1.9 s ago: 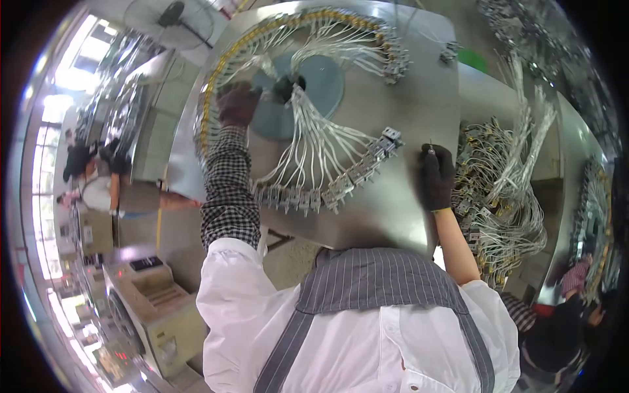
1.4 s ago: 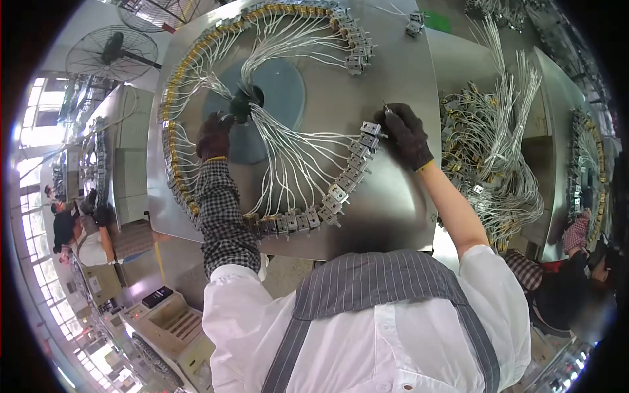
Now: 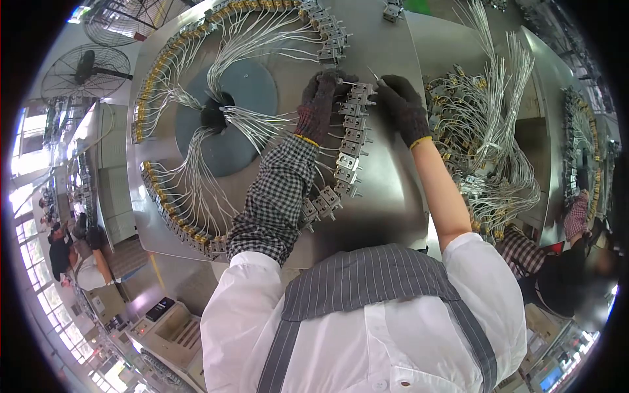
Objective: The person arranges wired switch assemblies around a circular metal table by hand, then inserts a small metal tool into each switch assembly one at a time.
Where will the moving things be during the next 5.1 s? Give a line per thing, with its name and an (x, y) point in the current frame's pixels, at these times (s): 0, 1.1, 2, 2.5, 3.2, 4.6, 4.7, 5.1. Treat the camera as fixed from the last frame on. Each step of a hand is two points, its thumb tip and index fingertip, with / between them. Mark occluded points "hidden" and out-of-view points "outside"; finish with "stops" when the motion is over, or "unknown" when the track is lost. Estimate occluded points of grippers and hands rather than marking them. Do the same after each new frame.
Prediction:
small metal adjusting tool: (377, 79) (382, 99) (389, 106) stops
wired metal switch assembly: (362, 91) (362, 97) (371, 103) stops
left hand: (328, 73)/(340, 73) (328, 81)/(333, 80) (339, 83)/(347, 84) (340, 85)/(347, 85) stops
right hand: (381, 90)/(382, 81) (393, 101)/(393, 95) (401, 112)/(400, 105) stops

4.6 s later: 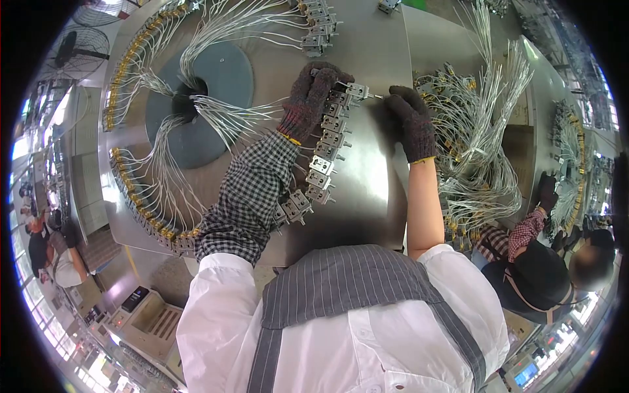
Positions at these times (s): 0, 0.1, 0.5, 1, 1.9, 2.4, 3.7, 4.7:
small metal adjusting tool: (380, 97) (380, 97) (380, 97) (380, 99) (380, 99) (379, 99) (380, 99) (374, 110)
wired metal switch assembly: (358, 91) (358, 91) (358, 92) (357, 94) (356, 93) (356, 93) (355, 92) (345, 79)
wired metal switch assembly: (339, 99) (339, 99) (339, 99) (339, 99) (339, 99) (339, 99) (339, 99) (352, 102)
right hand: (392, 101)/(393, 92) (392, 101)/(391, 93) (392, 101)/(392, 94) (394, 100)/(391, 95) (392, 103)/(391, 95) (392, 101)/(389, 96) (390, 105)/(391, 96) (385, 117)/(388, 107)

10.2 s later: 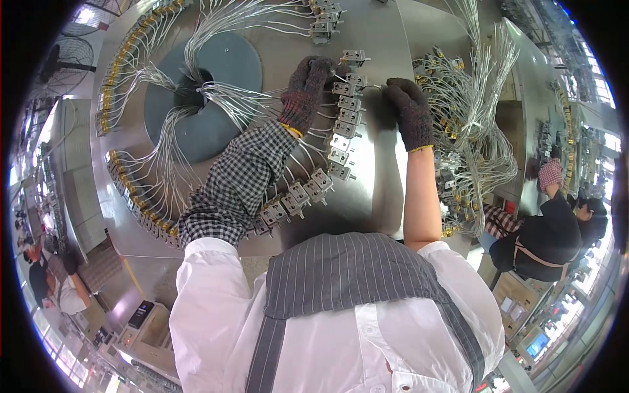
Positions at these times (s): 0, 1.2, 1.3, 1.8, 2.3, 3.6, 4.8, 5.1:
small metal adjusting tool: (378, 86) (378, 99) stops
wired metal switch assembly: (344, 89) (355, 88) stops
right hand: (388, 92)/(389, 85) (390, 105)/(389, 99) stops

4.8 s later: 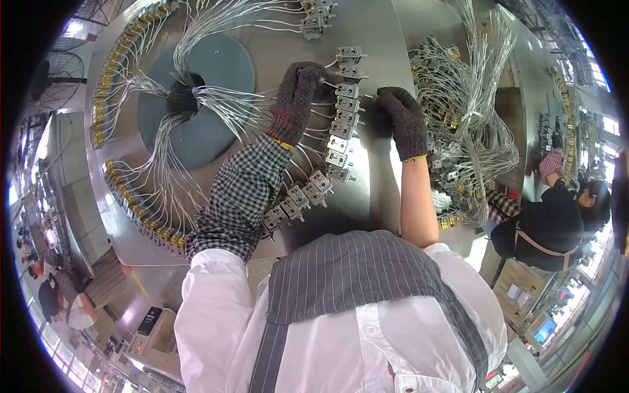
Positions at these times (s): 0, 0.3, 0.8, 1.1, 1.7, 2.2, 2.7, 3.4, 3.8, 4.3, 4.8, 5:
small metal adjusting tool: (372, 96) (373, 97) (373, 95) (373, 94) (373, 95) (379, 107) stops
small screwdriver: (328, 84) (330, 83) (328, 84) (328, 84) (329, 86) (340, 95) stops
left hand: (309, 72)/(317, 72) (308, 72)/(318, 72) (307, 71)/(316, 71) (308, 72)/(316, 71) (310, 73)/(320, 75) (322, 80)/(333, 83) (323, 80)/(333, 80) (328, 82)/(337, 84) (327, 81)/(339, 84) (329, 83)/(339, 84) (325, 82)/(336, 83) (325, 79)/(335, 82)
right hand: (383, 98)/(380, 94) (383, 100)/(383, 93) (382, 102)/(382, 93) (382, 103)/(382, 92) (384, 106)/(385, 96) (392, 113)/(391, 104) stops

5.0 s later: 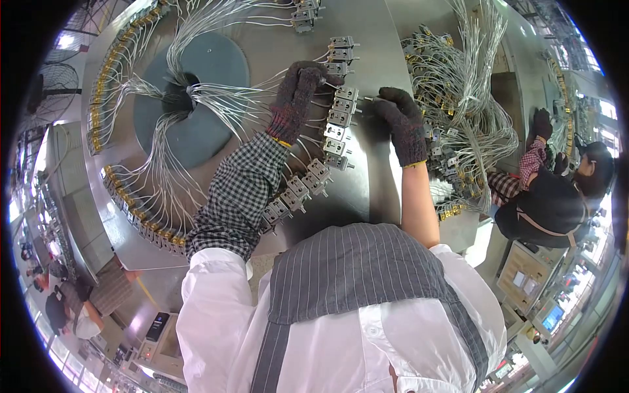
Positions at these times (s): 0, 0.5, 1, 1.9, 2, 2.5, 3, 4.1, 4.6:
small metal adjusting tool: (371, 98) (370, 100) (371, 99) (372, 98) (372, 97) (374, 96) (381, 107) stops
small screwdriver: (329, 84) (331, 85) (333, 85) (328, 85) (328, 85) (331, 87) (342, 95) stops
wired metal switch assembly: (346, 93) (347, 94) (348, 93) (347, 92) (347, 92) (349, 90) (352, 82) stops
wired metal switch assembly: (343, 105) (343, 105) (343, 105) (343, 105) (343, 105) (343, 105) (362, 98) stops
left hand: (312, 69)/(322, 72) (317, 74)/(326, 75) (318, 73)/(328, 72) (308, 70)/(318, 72) (310, 72)/(318, 74) (317, 75)/(323, 76) (329, 79)/(336, 83) (324, 81)/(334, 87) (327, 83)/(335, 89)
right hand: (382, 102)/(381, 95) (383, 103)/(382, 97) (384, 101)/(383, 95) (384, 105)/(383, 97) (384, 103)/(383, 96) (386, 107)/(387, 97) (394, 110)/(390, 105) stops

